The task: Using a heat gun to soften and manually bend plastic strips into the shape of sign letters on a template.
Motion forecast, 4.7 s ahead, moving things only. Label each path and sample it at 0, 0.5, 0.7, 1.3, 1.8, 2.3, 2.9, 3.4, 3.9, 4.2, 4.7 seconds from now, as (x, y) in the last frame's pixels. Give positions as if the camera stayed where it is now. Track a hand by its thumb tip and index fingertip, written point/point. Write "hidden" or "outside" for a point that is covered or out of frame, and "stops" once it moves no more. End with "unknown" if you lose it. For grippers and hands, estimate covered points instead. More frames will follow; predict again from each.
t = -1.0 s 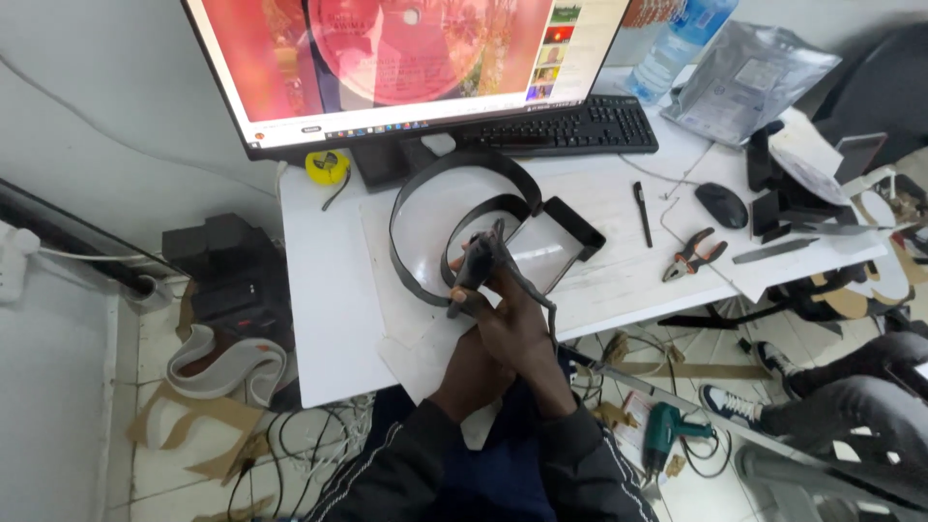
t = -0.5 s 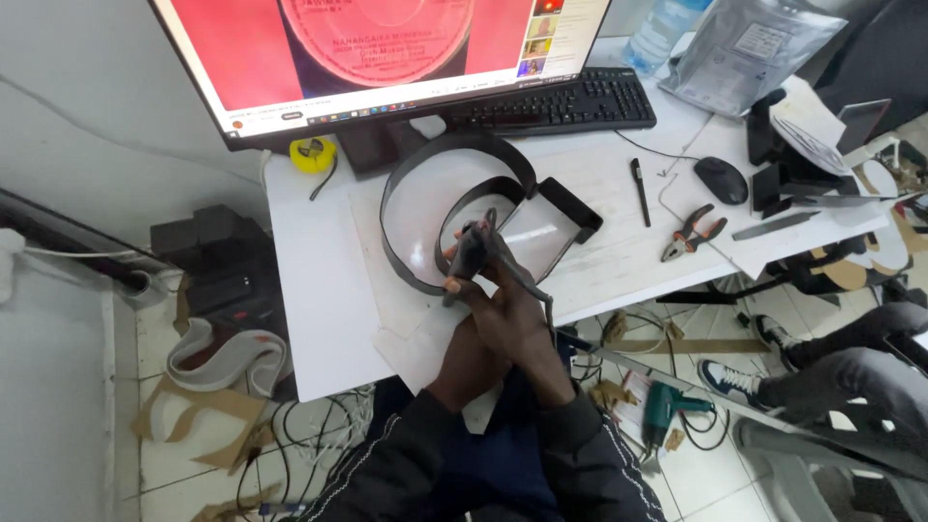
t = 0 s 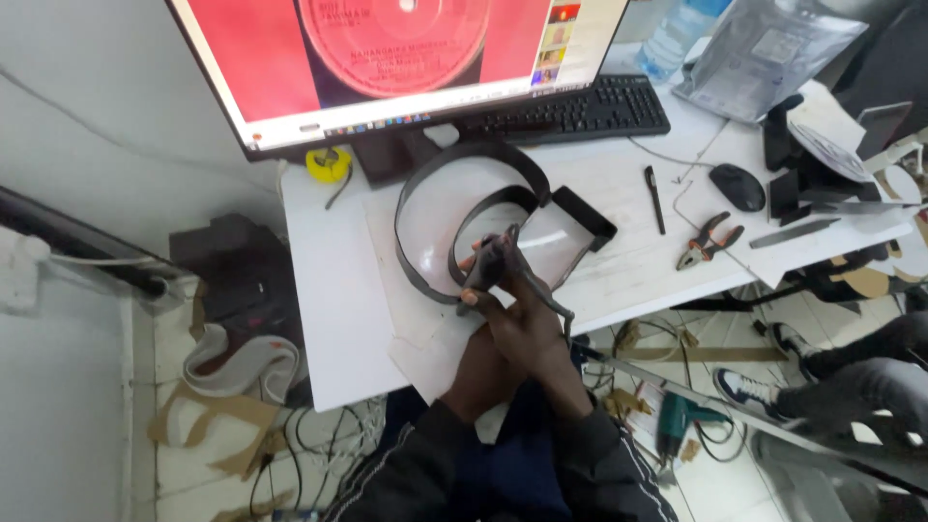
long black plastic strip: (718, 406) (713, 395) (718, 398) (722, 405) (716, 405) (723, 407) (725, 408) (722, 428) (749, 349) (741, 388) (737, 398)

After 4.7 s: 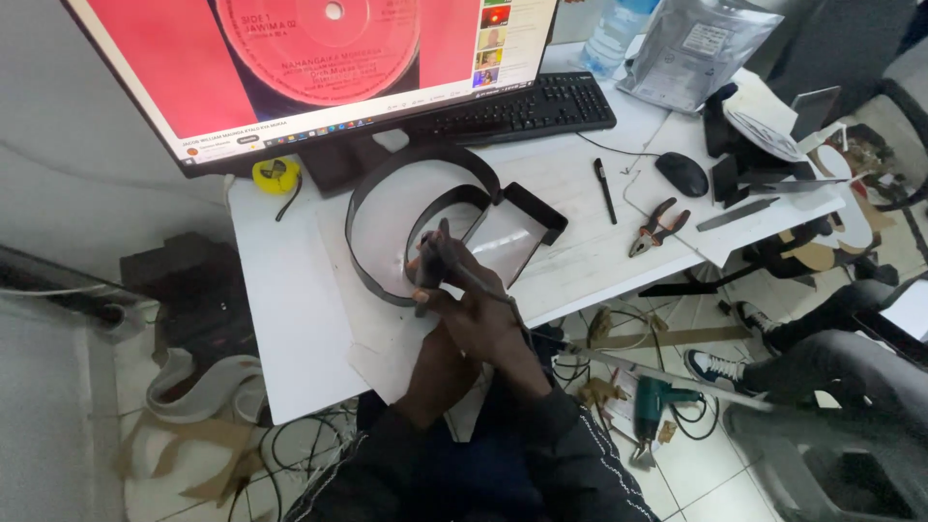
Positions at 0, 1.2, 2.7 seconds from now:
dark grey hand tool with a long bent handle: (434, 258) (431, 262) (410, 240)
long black plastic strip: (682, 383) (657, 365) (618, 356)
left hand: (481, 336)/(493, 322) (445, 294)/(439, 245) (415, 282)/(416, 229)
right hand: (419, 293)/(425, 241) (423, 299)/(444, 218) (529, 348)/(585, 298)

